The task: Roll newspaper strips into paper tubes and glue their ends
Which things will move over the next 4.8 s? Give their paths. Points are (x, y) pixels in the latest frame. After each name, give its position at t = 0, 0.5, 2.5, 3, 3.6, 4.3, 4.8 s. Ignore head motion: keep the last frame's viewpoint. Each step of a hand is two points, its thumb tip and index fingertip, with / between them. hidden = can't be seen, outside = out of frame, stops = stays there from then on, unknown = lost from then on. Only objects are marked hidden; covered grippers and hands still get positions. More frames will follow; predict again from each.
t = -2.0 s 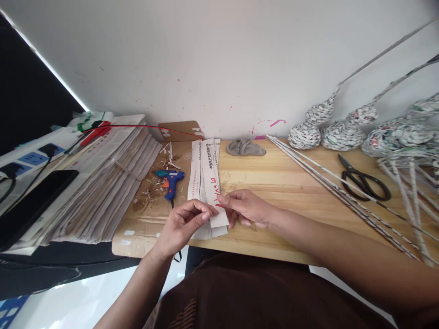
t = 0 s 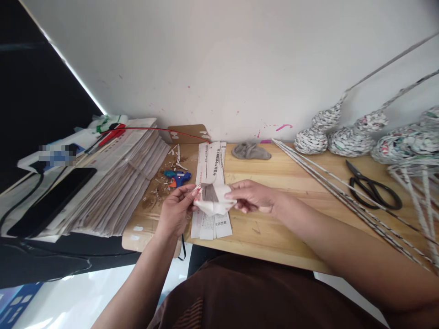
long newspaper strip with red and black print: (212, 201) (231, 176) (195, 220) (198, 219) (201, 222) (206, 207) (201, 205)
left hand: (198, 193)/(194, 187) (199, 197)/(202, 204) (154, 287)/(169, 270) (162, 278)/(170, 277) (188, 239)/(191, 251) (218, 182)/(218, 172) (206, 174)/(205, 165)
right hand: (226, 194)/(231, 198) (238, 179)/(234, 180) (226, 187)/(218, 184) (225, 192)/(222, 184) (225, 197)/(222, 187) (227, 194)/(223, 186) (218, 227)/(210, 213)

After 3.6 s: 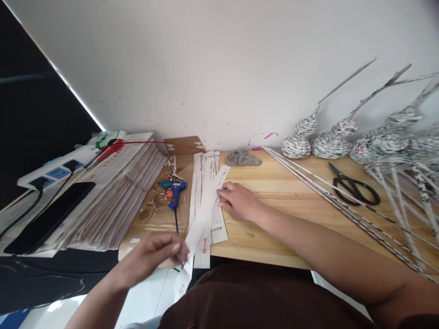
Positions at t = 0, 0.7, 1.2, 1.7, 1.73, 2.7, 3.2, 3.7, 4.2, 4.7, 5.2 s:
long newspaper strip with red and black print: (196, 228) (201, 213) (196, 211) (192, 219) (192, 219) (193, 214) (204, 219) (224, 216) (222, 208) (217, 213) (217, 214)
small stack of newspaper strips: (206, 192) (206, 192) (206, 192) (208, 200) (208, 200) (210, 197) (201, 182) stops
left hand: (184, 244)/(187, 257) (213, 189)/(212, 179) (200, 182)/(199, 174) (188, 174)/(189, 177) (187, 174)/(188, 176) (190, 178)/(190, 176) (215, 188)/(215, 188) (237, 175)/(239, 171) (243, 167)/(246, 171) (237, 168)/(238, 172) (239, 169)/(240, 173)
right hand: (220, 203)/(217, 194) (221, 199)/(217, 193) (213, 232)/(205, 219) (210, 264)/(203, 241) (210, 270)/(202, 246) (212, 225)/(208, 225) (225, 199)/(212, 195) (232, 168)/(233, 179) (245, 168)/(247, 153) (242, 154)/(246, 163) (255, 152)/(255, 165)

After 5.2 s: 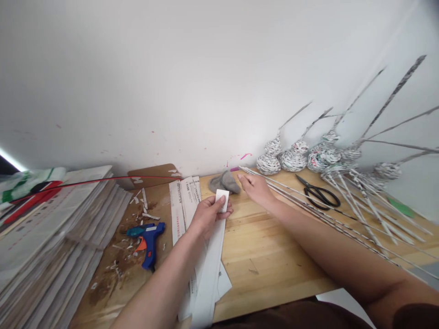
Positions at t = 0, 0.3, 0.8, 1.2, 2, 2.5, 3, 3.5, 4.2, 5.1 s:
left hand: (227, 197)/(228, 200) (226, 197)/(227, 200) (228, 197)/(230, 200) (229, 197)/(228, 201) (230, 199)/(230, 201) (232, 201)/(232, 204) (232, 200)/(232, 205) (232, 200)/(233, 204) stops
right hand: (239, 176)/(240, 188) (232, 190)/(227, 185) (230, 196)/(223, 199) (228, 199)/(223, 199) (230, 194)/(228, 197) (229, 192)/(232, 199) (231, 196)/(229, 201) (230, 194)/(229, 199) (231, 189)/(233, 197) (230, 193)/(230, 197)

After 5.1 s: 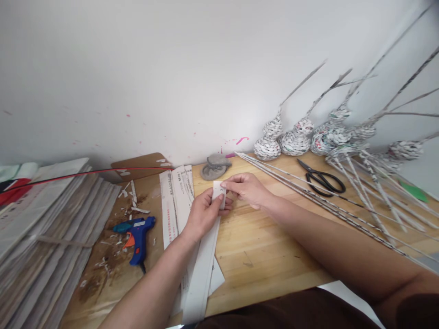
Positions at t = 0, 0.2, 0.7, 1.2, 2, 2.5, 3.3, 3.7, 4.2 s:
left hand: (227, 194)/(227, 196) (229, 197)/(228, 196) (230, 198)/(226, 193) (227, 194)/(228, 199) (230, 197)/(234, 204) (231, 199)/(233, 203) (229, 195)/(233, 199) stops
right hand: (221, 184)/(222, 187) (221, 184)/(223, 187) (218, 187)/(226, 190) (219, 189)/(216, 191) (218, 189)/(227, 192) (217, 193)/(223, 195) (223, 190)/(222, 195) (223, 191)/(224, 198) (223, 188)/(227, 196)

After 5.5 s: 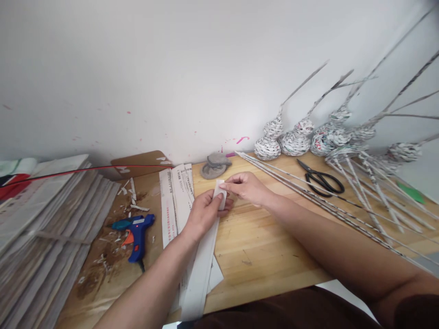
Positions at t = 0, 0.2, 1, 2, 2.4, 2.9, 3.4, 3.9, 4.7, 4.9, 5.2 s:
left hand: (227, 193)/(228, 196) (226, 192)/(228, 197) (227, 195)/(228, 196) (227, 194)/(228, 194) (228, 194)/(230, 197) (229, 198)/(229, 205) (228, 195)/(233, 202) (230, 197)/(235, 202) stops

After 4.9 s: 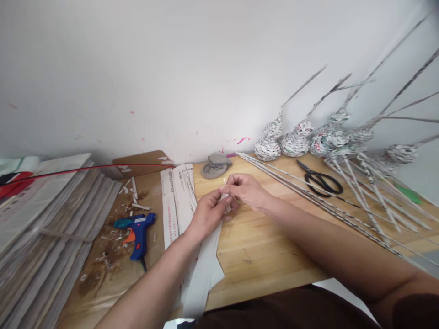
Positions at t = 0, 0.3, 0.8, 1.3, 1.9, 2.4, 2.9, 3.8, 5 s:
left hand: (233, 197)/(236, 199) (231, 196)/(237, 200) (235, 201)/(239, 204) (238, 201)/(241, 205) (237, 201)/(238, 205) (241, 205)/(240, 210) (242, 204)/(242, 208) (242, 204)/(243, 209) (237, 200)/(240, 204)
right hand: (219, 188)/(230, 189) (220, 192)/(222, 192) (221, 191)/(231, 190) (222, 190)/(229, 193) (223, 189)/(224, 193) (223, 189)/(230, 192) (223, 188)/(226, 191) (224, 188)/(231, 191) (221, 169)/(223, 161)

